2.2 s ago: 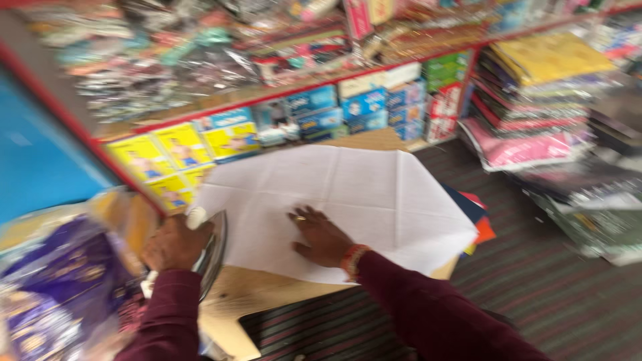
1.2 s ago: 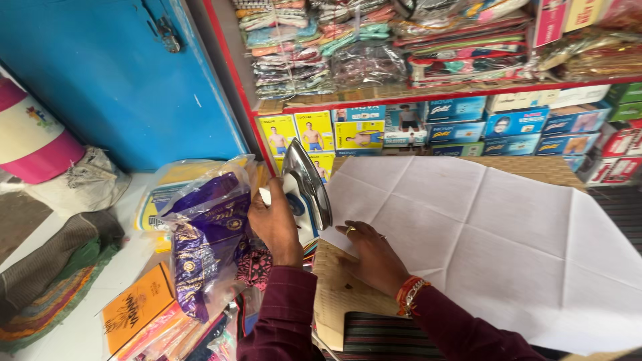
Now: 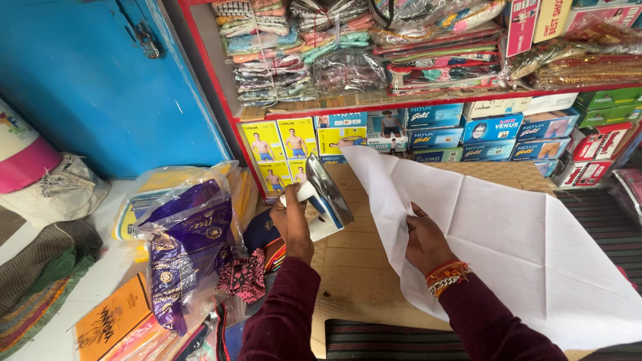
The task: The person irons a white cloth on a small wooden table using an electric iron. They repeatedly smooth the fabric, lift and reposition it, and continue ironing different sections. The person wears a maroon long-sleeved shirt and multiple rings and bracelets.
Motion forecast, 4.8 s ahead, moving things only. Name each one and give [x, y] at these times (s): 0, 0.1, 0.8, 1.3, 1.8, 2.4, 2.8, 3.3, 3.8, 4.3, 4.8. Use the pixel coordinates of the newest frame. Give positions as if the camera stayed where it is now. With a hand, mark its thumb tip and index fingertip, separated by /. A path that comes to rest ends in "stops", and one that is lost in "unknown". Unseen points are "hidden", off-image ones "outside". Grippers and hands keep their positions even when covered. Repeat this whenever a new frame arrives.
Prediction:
white electric iron: [320, 201] [318, 203] [312, 211] stops
white cloth: [487, 246] [485, 242] [486, 247] [498, 244] [510, 249] [481, 236] [495, 240] [528, 142] [477, 207] [482, 220] [505, 213]
left hand: [292, 185]/[301, 188] [286, 188]/[298, 194] [265, 185]/[256, 196] [406, 222]/[397, 195] [426, 242]/[418, 204] [409, 212]/[408, 203] [475, 246]/[462, 221] [434, 99]/[450, 68] [388, 232]/[409, 224] [422, 249]/[442, 246] [405, 227]/[410, 194]
right hand: [409, 216]/[402, 203] [409, 214]/[399, 202] [388, 201]/[384, 197] [420, 192]/[416, 194] [471, 186]/[459, 186] [534, 184]/[533, 176] [641, 176]/[611, 161] outside [627, 225]/[614, 219] [590, 214]/[641, 205] [458, 229]/[453, 224]

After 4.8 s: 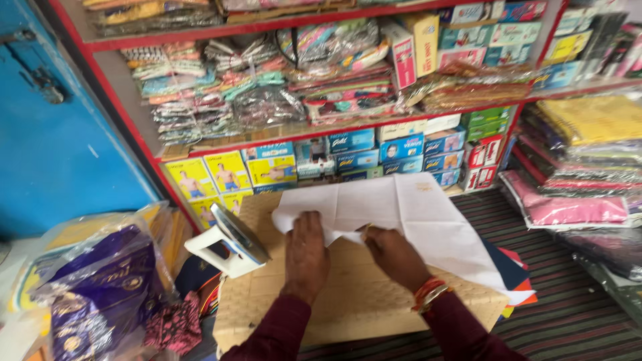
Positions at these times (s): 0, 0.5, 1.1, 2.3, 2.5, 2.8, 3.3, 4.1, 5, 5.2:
white electric iron: [231, 244] [231, 244] [231, 244] [231, 244] [231, 244] [235, 243] [228, 231] [289, 245] [308, 270] [311, 256]
white cloth: [401, 221] [393, 219] [393, 222] [384, 242] [374, 244] stops
left hand: [319, 245]/[318, 214] [346, 253]/[315, 219] [339, 253]/[321, 215] [277, 267]/[284, 258] [222, 239]/[205, 223] [227, 242]/[225, 240] [217, 225]/[216, 214] [299, 220]/[279, 221] [313, 242]/[297, 239] [318, 227]/[301, 226]
right hand: [364, 239]/[360, 236] [370, 230]/[371, 235] [372, 247]/[375, 251] [319, 292]/[303, 271] [309, 294]/[292, 266] [300, 295]/[288, 265] [290, 296]/[281, 265] [334, 256]/[336, 237] [329, 260]/[334, 235] [330, 261]/[335, 235]

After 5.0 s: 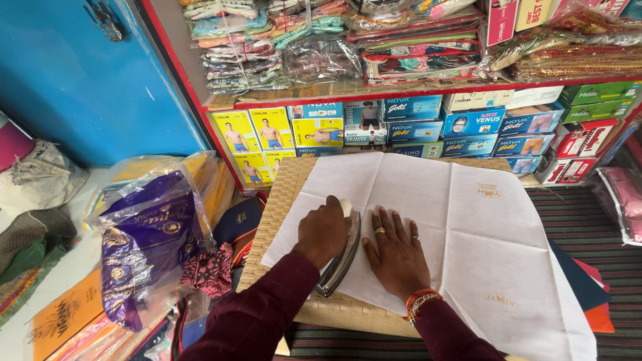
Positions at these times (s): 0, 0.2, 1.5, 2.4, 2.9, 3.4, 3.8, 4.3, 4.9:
white electric iron: [341, 246] [346, 232] [310, 212] [309, 233] [340, 217] [358, 220] [344, 250] [351, 225] [352, 199]
left hand: [350, 217]/[333, 210] [359, 201]/[340, 197] [320, 183]/[301, 180] [315, 203]/[300, 198] [351, 191]/[334, 185] [372, 196]/[353, 189] [360, 231]/[345, 220] [366, 199]/[345, 194] [366, 176]/[348, 170]
right hand: [365, 240]/[376, 212] [367, 241]/[376, 213] [359, 245]/[378, 211] [361, 240]/[380, 212] [370, 237]/[384, 211] [381, 232]/[392, 210] [391, 233]/[394, 212] [389, 231]/[395, 212] [384, 230]/[391, 213]

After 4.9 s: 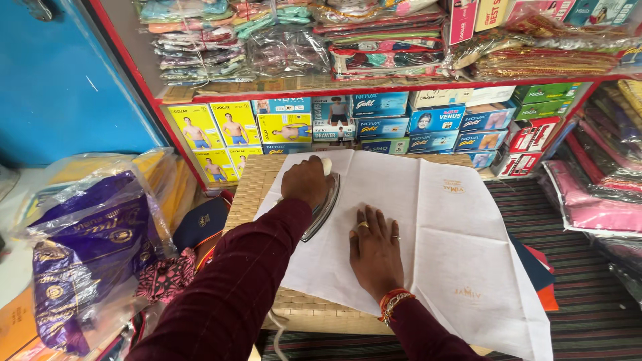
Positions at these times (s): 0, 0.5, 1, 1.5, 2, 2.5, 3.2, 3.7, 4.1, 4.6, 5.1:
white electric iron: [321, 201] [306, 261] [273, 229] [289, 240] [314, 199] [315, 220] [316, 201] [293, 209] [291, 179] [285, 223] [291, 202]
white cloth: [396, 233] [396, 233] [379, 253] [386, 249] stops
left hand: [335, 177]/[316, 170] [321, 234]/[300, 224] [284, 194]/[260, 198] [305, 211]/[284, 209] [328, 175]/[307, 171] [328, 194]/[309, 189] [328, 176]/[309, 173] [302, 184]/[283, 180] [298, 151]/[277, 150] [294, 195]/[274, 189] [302, 171]/[282, 167]
right hand: [355, 232]/[362, 214] [348, 239]/[355, 218] [322, 264]/[338, 231] [338, 217]/[344, 201] [337, 214]/[349, 195] [347, 216]/[349, 194] [337, 215]/[346, 194] stops

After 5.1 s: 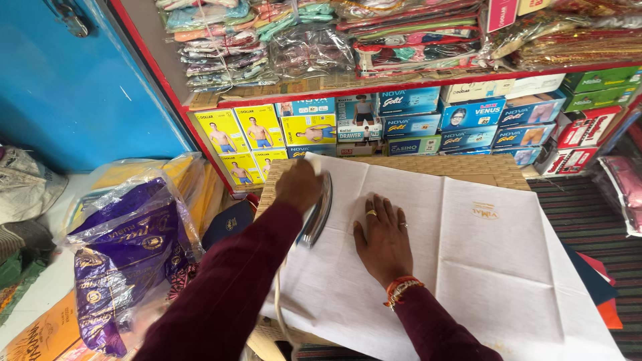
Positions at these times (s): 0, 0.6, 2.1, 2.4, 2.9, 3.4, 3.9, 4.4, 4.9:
white electric iron: [315, 206] [339, 192] [313, 201] [316, 251] [331, 231] [361, 260] [369, 223] [370, 193] [385, 200]
left hand: [326, 173]/[305, 170] [351, 165]/[330, 162] [324, 173]/[302, 170] [325, 219]/[303, 214] [344, 200]/[320, 196] [377, 228]/[357, 221] [382, 192]/[360, 186] [381, 164]/[361, 159] [403, 170]/[380, 166]
right hand: [358, 222]/[371, 199] [370, 224]/[375, 197] [376, 218]/[379, 198] [377, 221]/[377, 202] [423, 249]/[434, 226] [435, 246]/[447, 224] stops

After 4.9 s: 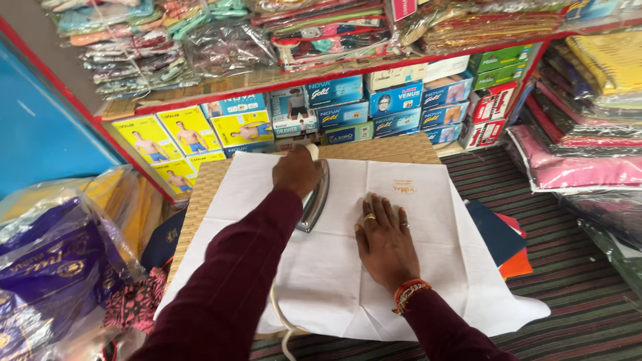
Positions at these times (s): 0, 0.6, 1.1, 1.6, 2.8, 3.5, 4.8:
white electric iron: [313, 191] [346, 191] [352, 195] [334, 245] [221, 254] [214, 230] [245, 233]
white cloth: [343, 241] [343, 241] [343, 241] [343, 241] [343, 241] [335, 222] [333, 231]
left hand: [325, 160]/[304, 158] [359, 159]/[341, 153] [363, 165]/[345, 161] [350, 217]/[331, 210] [228, 217]/[207, 218] [214, 196]/[198, 201] [251, 199]/[230, 198]
right hand: [359, 226]/[368, 203] [368, 222]/[374, 194] [375, 232]/[381, 194] [382, 235]/[386, 193] [329, 246]/[341, 214] [290, 235]/[301, 200] [340, 247]/[349, 212]

